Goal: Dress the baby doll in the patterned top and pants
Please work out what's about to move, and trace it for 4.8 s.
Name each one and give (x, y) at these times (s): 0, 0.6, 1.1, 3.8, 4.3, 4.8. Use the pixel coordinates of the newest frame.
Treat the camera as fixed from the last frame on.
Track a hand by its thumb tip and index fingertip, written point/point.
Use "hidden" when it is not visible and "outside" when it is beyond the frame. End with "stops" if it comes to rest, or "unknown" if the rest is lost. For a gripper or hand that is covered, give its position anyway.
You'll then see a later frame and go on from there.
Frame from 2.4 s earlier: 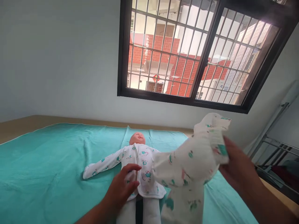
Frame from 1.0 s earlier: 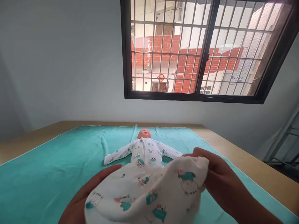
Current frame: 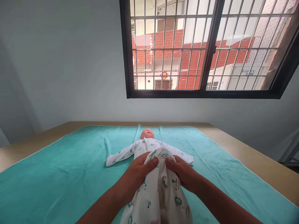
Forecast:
white patterned baby pants: (158, 187) (166, 184) (166, 193) hidden hidden outside
left hand: (159, 158)/(165, 157) (165, 154)/(165, 157) (167, 172)/(165, 167) unknown
right hand: (165, 159)/(157, 167) (177, 178)/(161, 178) (174, 170)/(161, 174) unknown

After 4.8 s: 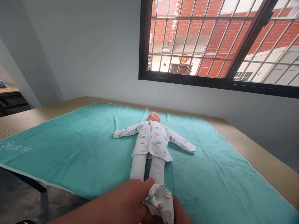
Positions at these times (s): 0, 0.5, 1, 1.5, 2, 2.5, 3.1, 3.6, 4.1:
white patterned baby pants: (160, 202) (163, 186) (156, 188) (147, 179) (144, 166) (144, 158) (145, 162) (146, 167) (152, 169)
left hand: (150, 216)/(160, 206) (156, 196)/(165, 181) (149, 202)/(152, 193) (141, 158)/(146, 157) (149, 156)/(153, 151) (142, 146)/(146, 144) (141, 149)/(147, 147) (141, 154)/(151, 155) (149, 163)/(154, 156)

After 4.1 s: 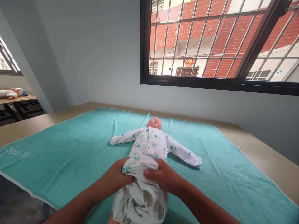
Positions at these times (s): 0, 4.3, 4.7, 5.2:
white patterned baby top: (151, 143) (150, 141) (141, 135) (170, 147)
left hand: (138, 180)/(146, 171) (134, 157)/(141, 147) (135, 140)/(141, 137) (124, 137)/(130, 132)

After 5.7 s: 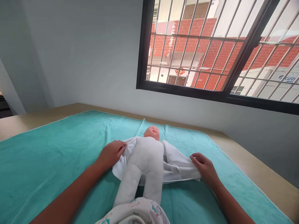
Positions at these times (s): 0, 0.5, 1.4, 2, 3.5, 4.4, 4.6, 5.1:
white patterned baby pants: (135, 213) (135, 213) (135, 213) (135, 213) (135, 213) (135, 220) (149, 211) (147, 206)
white patterned baby top: (172, 164) (172, 167) (176, 159) stops
baby doll: (147, 158) (147, 158) (147, 158) (147, 158) (154, 154) (151, 153) stops
left hand: (125, 148)/(128, 146) (122, 146)/(121, 146) (133, 150)/(134, 149) (133, 151)/(134, 149) unknown
right hand: (191, 158)/(191, 160) (191, 165)/(199, 172) (167, 160)/(168, 169) (169, 157)/(170, 169) (169, 171)/(164, 152) (155, 217)/(156, 216) (160, 177)/(159, 184) (163, 182)/(170, 191)

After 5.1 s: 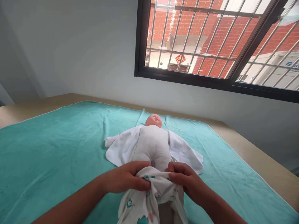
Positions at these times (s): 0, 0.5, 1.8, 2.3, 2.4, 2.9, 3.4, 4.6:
white patterned baby pants: (150, 196) (149, 196) (148, 205) (149, 201) (151, 198) (148, 188) (147, 183) (152, 172)
left hand: (150, 188)/(149, 181) (143, 165)/(146, 170) (129, 185)/(139, 181) (142, 191)/(150, 190) (143, 200)/(149, 195) (141, 155)/(138, 158) (140, 149)/(143, 147) (144, 135)/(144, 139)
right hand: (168, 175)/(176, 183) (164, 175)/(167, 181) (178, 211)/(168, 203) (169, 178)/(167, 175) (170, 170)/(168, 167) (173, 169)/(167, 156) (172, 157)/(164, 150) (169, 138)/(167, 141)

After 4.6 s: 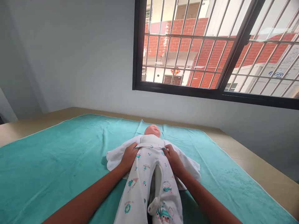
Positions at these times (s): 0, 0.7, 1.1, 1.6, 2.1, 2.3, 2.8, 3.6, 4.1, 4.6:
left hand: (140, 146)/(140, 150) (148, 139)/(145, 143) (141, 141)/(140, 142) (133, 165)/(138, 162) (133, 165)/(141, 163) (133, 164)/(141, 161) (139, 157)/(143, 154) (137, 146)/(138, 147) (138, 151)/(137, 151) (136, 148)/(133, 150)
right hand: (165, 148)/(164, 151) (160, 144)/(158, 145) (159, 142)/(162, 145) (164, 158)/(164, 162) (168, 167)/(163, 162) (167, 165)/(162, 159) (165, 161)/(160, 153) (164, 153)/(163, 153) (164, 153)/(166, 154) (159, 148)/(161, 148)

